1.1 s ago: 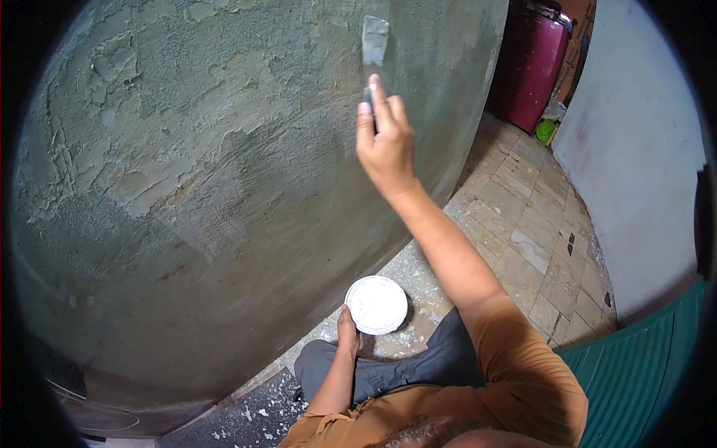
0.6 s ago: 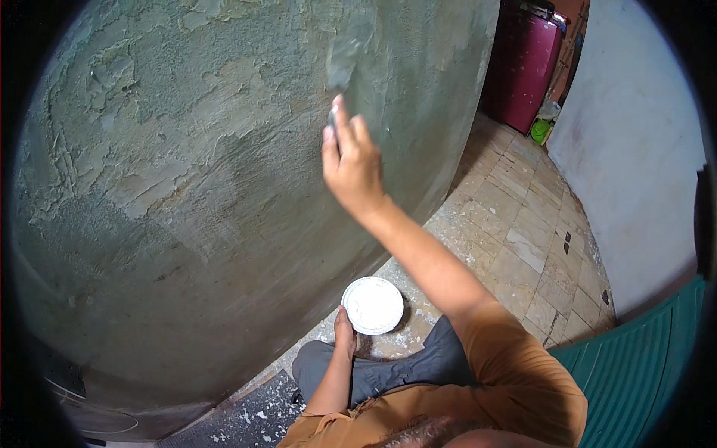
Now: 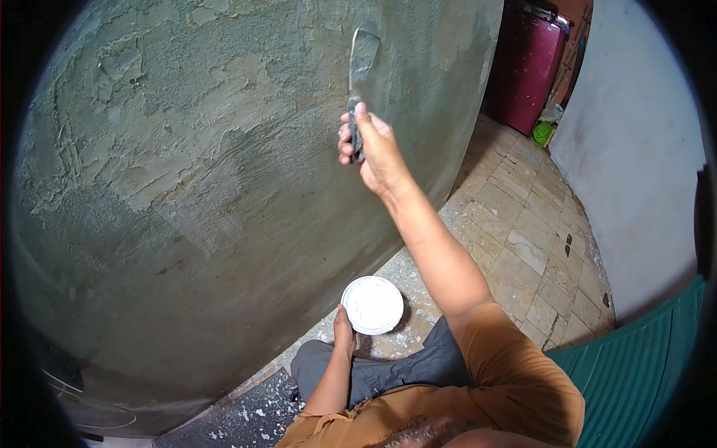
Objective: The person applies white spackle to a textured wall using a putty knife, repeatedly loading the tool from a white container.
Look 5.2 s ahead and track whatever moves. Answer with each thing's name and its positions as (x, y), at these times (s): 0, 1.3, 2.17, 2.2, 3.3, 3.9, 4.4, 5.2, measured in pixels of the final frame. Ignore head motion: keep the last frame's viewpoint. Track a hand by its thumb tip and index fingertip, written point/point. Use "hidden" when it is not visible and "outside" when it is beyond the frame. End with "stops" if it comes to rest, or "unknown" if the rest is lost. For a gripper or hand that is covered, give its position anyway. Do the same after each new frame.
metal putty knife: (358, 81) (360, 66) (380, 227) (382, 241) (401, 298) (386, 299) (390, 300) (291, 155)
right hand: (360, 106)/(344, 123) (369, 96)/(345, 125) (403, 240)/(399, 244) (407, 251)/(406, 252) (419, 303)/(420, 298) (410, 296)/(407, 292) (410, 298)/(409, 293) (313, 195)/(313, 168)

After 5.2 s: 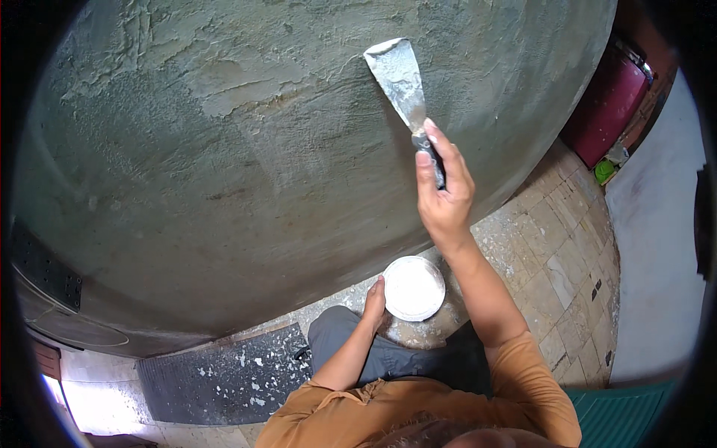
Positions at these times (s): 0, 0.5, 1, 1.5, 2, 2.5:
metal putty knife: (410, 109) (419, 126) (408, 130) (403, 107) (379, 108) (382, 129)
right hand: (421, 158)/(430, 131) (434, 176)/(424, 155) (428, 158)/(403, 169) (423, 143)/(400, 160) (400, 141)/(383, 164) (405, 161)/(387, 176)

